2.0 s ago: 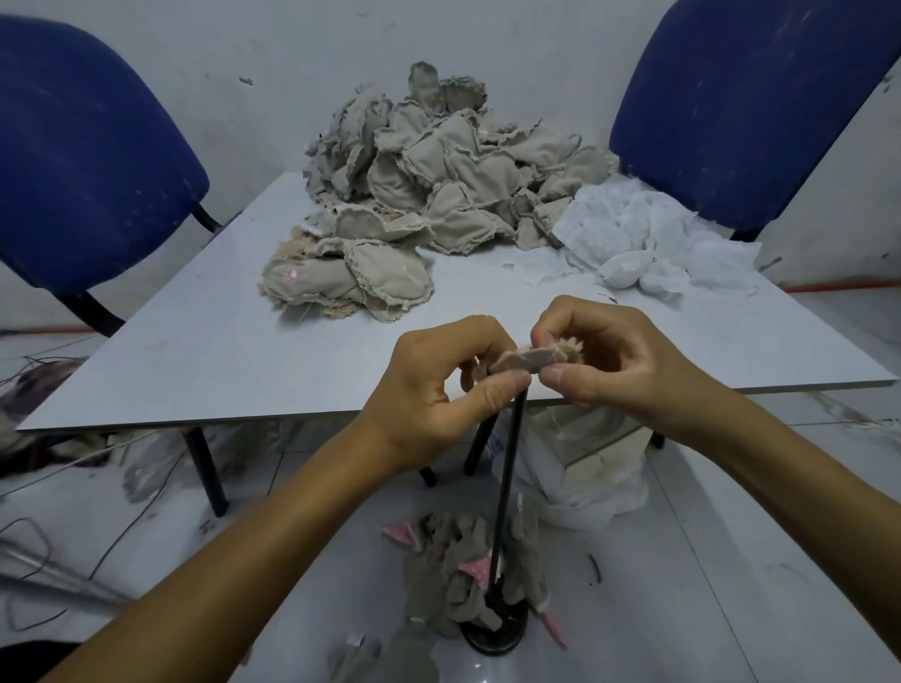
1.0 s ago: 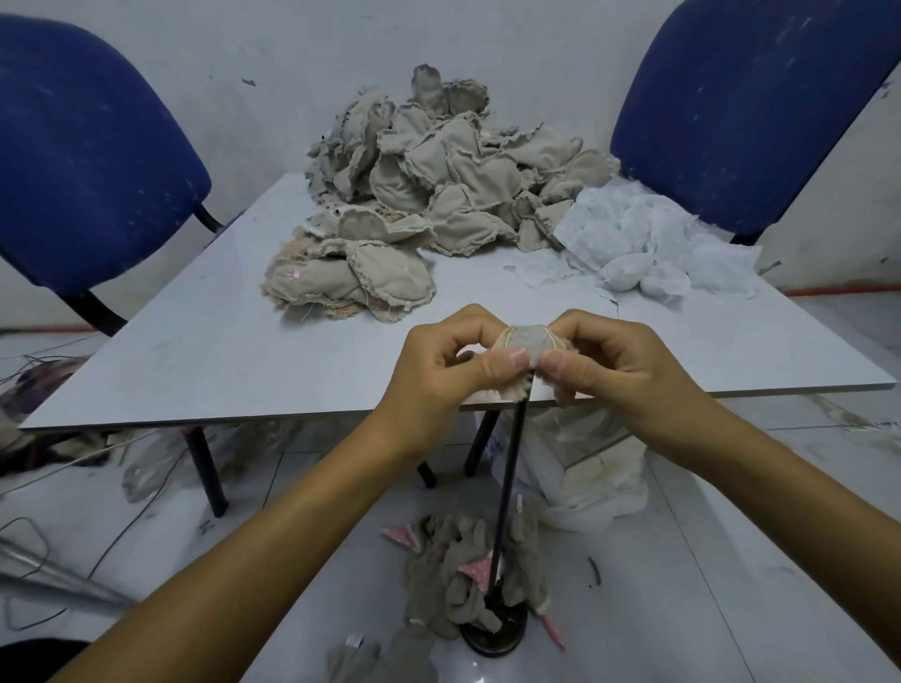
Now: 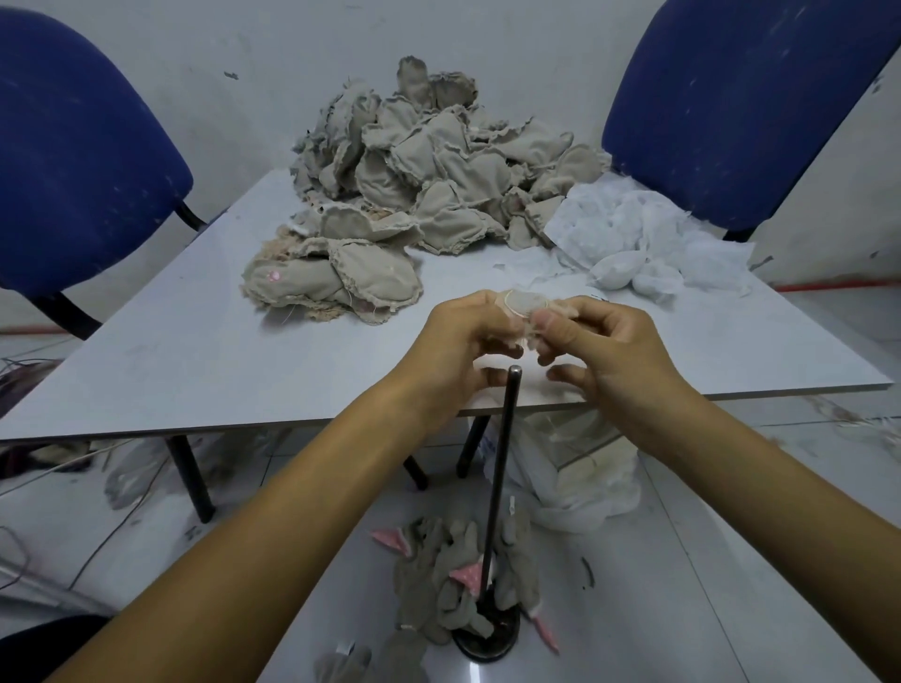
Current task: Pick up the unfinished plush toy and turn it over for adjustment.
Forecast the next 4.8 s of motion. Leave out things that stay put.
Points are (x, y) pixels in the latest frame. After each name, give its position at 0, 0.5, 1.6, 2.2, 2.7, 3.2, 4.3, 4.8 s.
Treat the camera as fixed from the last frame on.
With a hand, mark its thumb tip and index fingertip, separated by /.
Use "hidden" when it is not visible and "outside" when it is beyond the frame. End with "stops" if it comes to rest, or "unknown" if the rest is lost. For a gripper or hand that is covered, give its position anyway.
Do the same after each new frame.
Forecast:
small tan furry plush piece: (527, 307) (531, 307) (509, 345) (467, 494) hidden hidden hidden hidden
grey plush toy skin with pink hat: (374, 275) (374, 275) (374, 275) (374, 275) (379, 272) (506, 283) (508, 336) (494, 359)
left hand: (521, 326)/(526, 321) (529, 327)/(506, 334) (498, 346)/(503, 331) (435, 324)/(459, 316) (386, 318)/(386, 311) (468, 323)/(494, 279) (472, 314)/(492, 302) (473, 330)/(494, 323)
right hand: (536, 318)/(534, 327) (534, 312)/(561, 332) (511, 344)/(528, 343) (527, 352)/(511, 344) (516, 345)/(498, 338) (483, 331)/(499, 272) (528, 317)/(511, 319) (505, 326)/(501, 312)

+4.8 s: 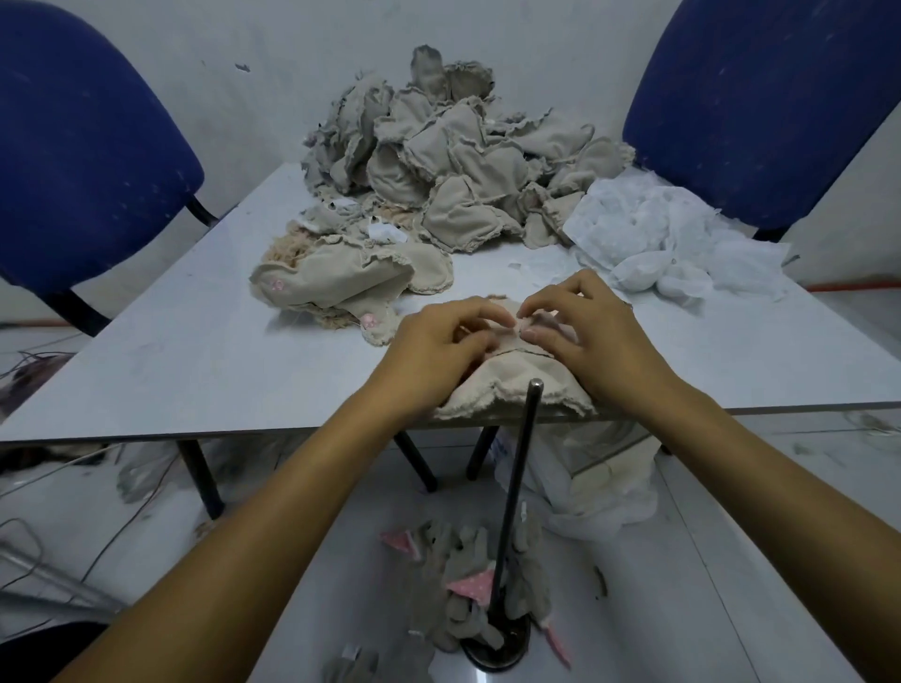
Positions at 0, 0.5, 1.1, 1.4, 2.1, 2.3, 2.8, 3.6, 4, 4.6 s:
grey plush toy skin with pink hat: (512, 369) (505, 395) (515, 387) (518, 377) (526, 338) (536, 337) (533, 386) (542, 347) (551, 354) (495, 355)
left hand: (488, 334)/(511, 327) (480, 332)/(483, 313) (519, 347)/(507, 352) (538, 323)/(519, 356) (518, 356)/(504, 328) (527, 325)/(489, 311) (519, 389)/(500, 401) (515, 352)/(514, 339) (547, 357)/(536, 340) (488, 317)/(479, 336)
right hand: (522, 331)/(518, 315) (522, 356)/(492, 322) (519, 318)/(514, 332) (524, 347)/(520, 354) (542, 322)/(539, 317) (543, 317)/(556, 302) (530, 401)/(549, 386) (551, 355)/(565, 350) (547, 321)/(578, 336) (507, 340)/(515, 352)

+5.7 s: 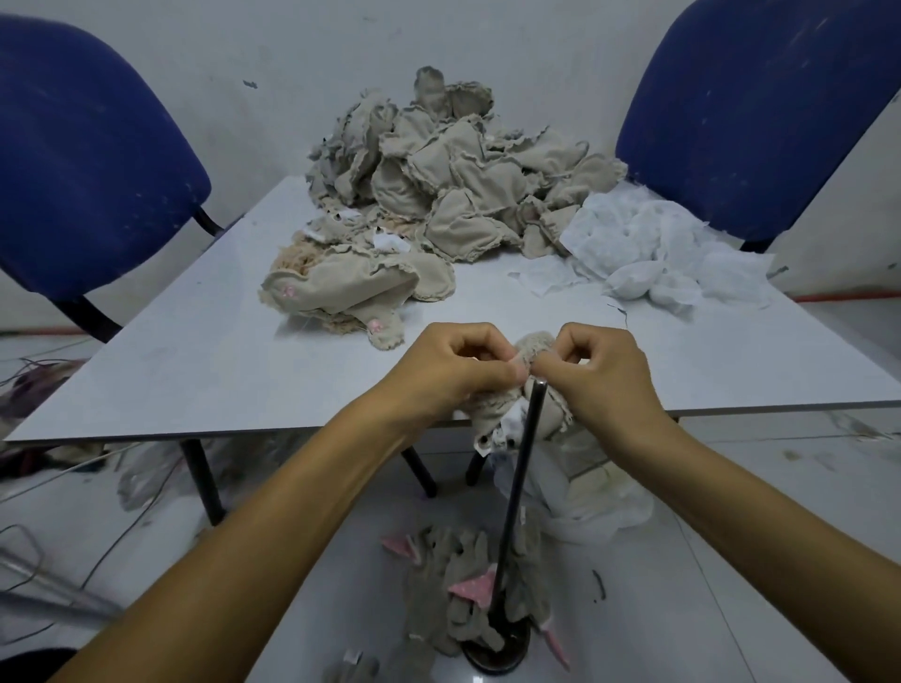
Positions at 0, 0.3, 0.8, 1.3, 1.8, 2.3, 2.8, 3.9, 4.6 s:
grey plush toy skin with pink hat: (520, 391) (503, 380) (536, 407) (520, 424) (544, 380) (542, 314) (551, 300) (530, 380) (504, 404)
left hand: (521, 376)/(515, 376) (495, 348)/(482, 350) (496, 431)/(493, 434) (504, 483)/(496, 485) (488, 437)/(496, 430) (503, 339)/(507, 324) (529, 356)/(514, 329) (508, 425)/(514, 415) (520, 471)/(503, 447)
right hand: (529, 360)/(556, 381) (521, 381)/(509, 373) (556, 438)/(562, 435) (532, 477)/(548, 488) (572, 442)/(558, 436) (549, 362)/(549, 340) (547, 335)/(568, 340) (540, 411)/(545, 405) (535, 449)/(534, 451)

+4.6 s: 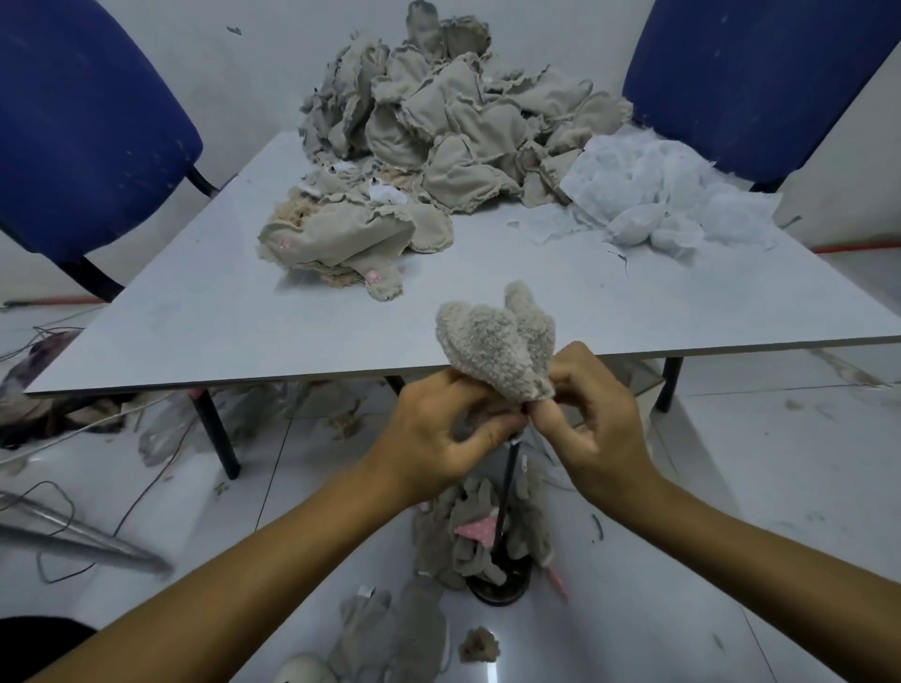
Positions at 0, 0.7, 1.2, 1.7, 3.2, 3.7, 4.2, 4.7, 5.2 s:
grey plush toy skin with pink hat: (500, 346) (498, 245) (524, 241) (500, 260) (482, 283) (494, 252) (514, 280) (534, 272) (536, 285)
left hand: (515, 409)/(500, 388) (488, 292)/(476, 268) (545, 288)/(538, 281) (498, 301)/(485, 292) (481, 308)/(469, 272) (411, 277)/(417, 241) (523, 268)/(512, 219) (502, 262)/(512, 216) (512, 288)/(517, 242)
right hand: (530, 387)/(530, 391) (514, 288)/(529, 283) (548, 273)/(559, 273) (501, 317)/(520, 319) (498, 329)/(513, 259) (609, 216)/(589, 206) (533, 270)/(561, 151) (534, 244)/(544, 255) (552, 277)/(551, 253)

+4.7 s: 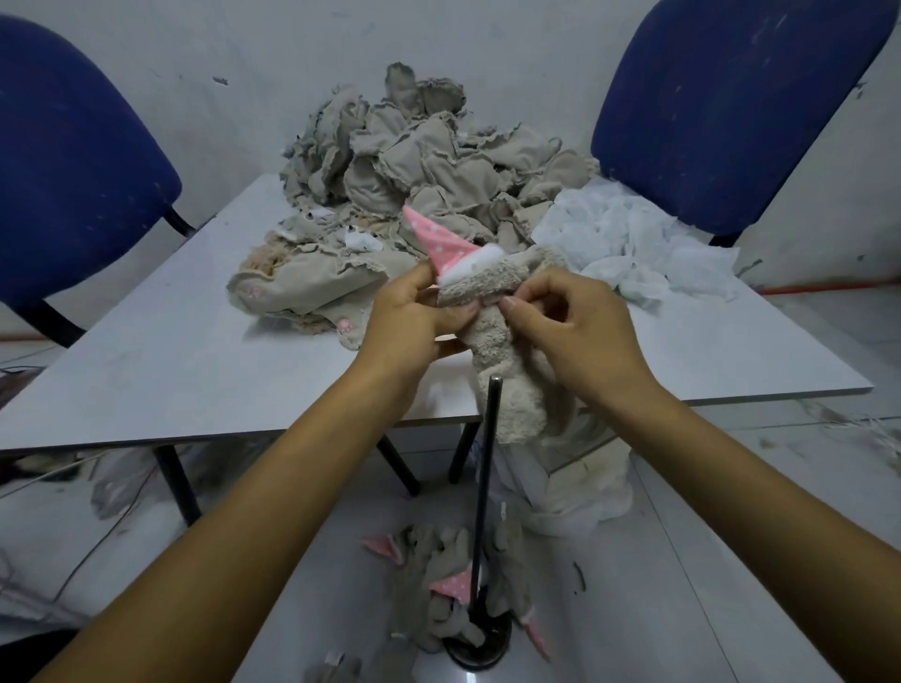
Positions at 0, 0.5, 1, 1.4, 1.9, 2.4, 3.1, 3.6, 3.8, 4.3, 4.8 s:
grey plush toy skin with pink hat: (503, 327) (505, 339) (472, 347) (459, 384) (494, 400) (489, 403) (491, 432) (488, 442) (487, 406) (489, 425) (475, 421)
left hand: (471, 315)/(479, 272) (481, 341)/(485, 296) (483, 349)/(473, 318) (463, 399)/(440, 383) (470, 413)/(463, 341) (473, 378)/(484, 336) (480, 435)/(483, 417) (482, 445)/(455, 445) (471, 386)/(477, 374) (477, 413)/(469, 396) (421, 433)/(432, 423)
right hand: (502, 299)/(512, 311) (520, 331)/(519, 309) (508, 343)/(507, 324) (488, 394)/(491, 403) (530, 447)/(538, 399) (522, 395)/(530, 356) (492, 434)/(504, 413) (490, 458)/(494, 458) (516, 390)/(522, 370) (506, 398)/(509, 389) (474, 408)/(486, 332)

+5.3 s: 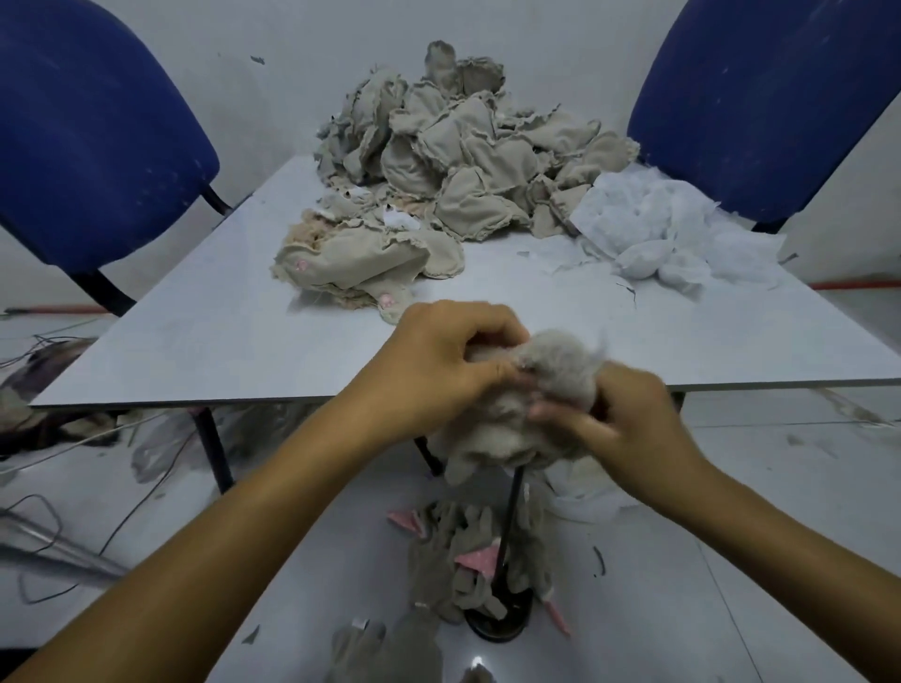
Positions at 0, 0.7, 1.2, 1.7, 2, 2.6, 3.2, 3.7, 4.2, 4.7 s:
grey plush toy skin with pink hat: (524, 397) (525, 344) (502, 312) (527, 354) (534, 360) (543, 314) (524, 378) (555, 362) (562, 357) (546, 395)
left hand: (526, 373)/(528, 362) (482, 361)/(489, 302) (479, 280)/(473, 259) (524, 337)/(526, 336) (539, 354)/(530, 333) (525, 320)/(517, 303) (543, 376)/(536, 337) (563, 378)/(552, 333) (548, 382)/(554, 329) (539, 384)/(532, 383)
right hand: (515, 415)/(546, 409) (572, 329)/(578, 287) (547, 345)/(550, 314) (529, 330)/(537, 345) (533, 367)/(544, 349) (556, 317)/(564, 312) (585, 364)/(608, 372) (568, 379)/(611, 290) (595, 380)/(601, 363) (563, 432)/(578, 379)

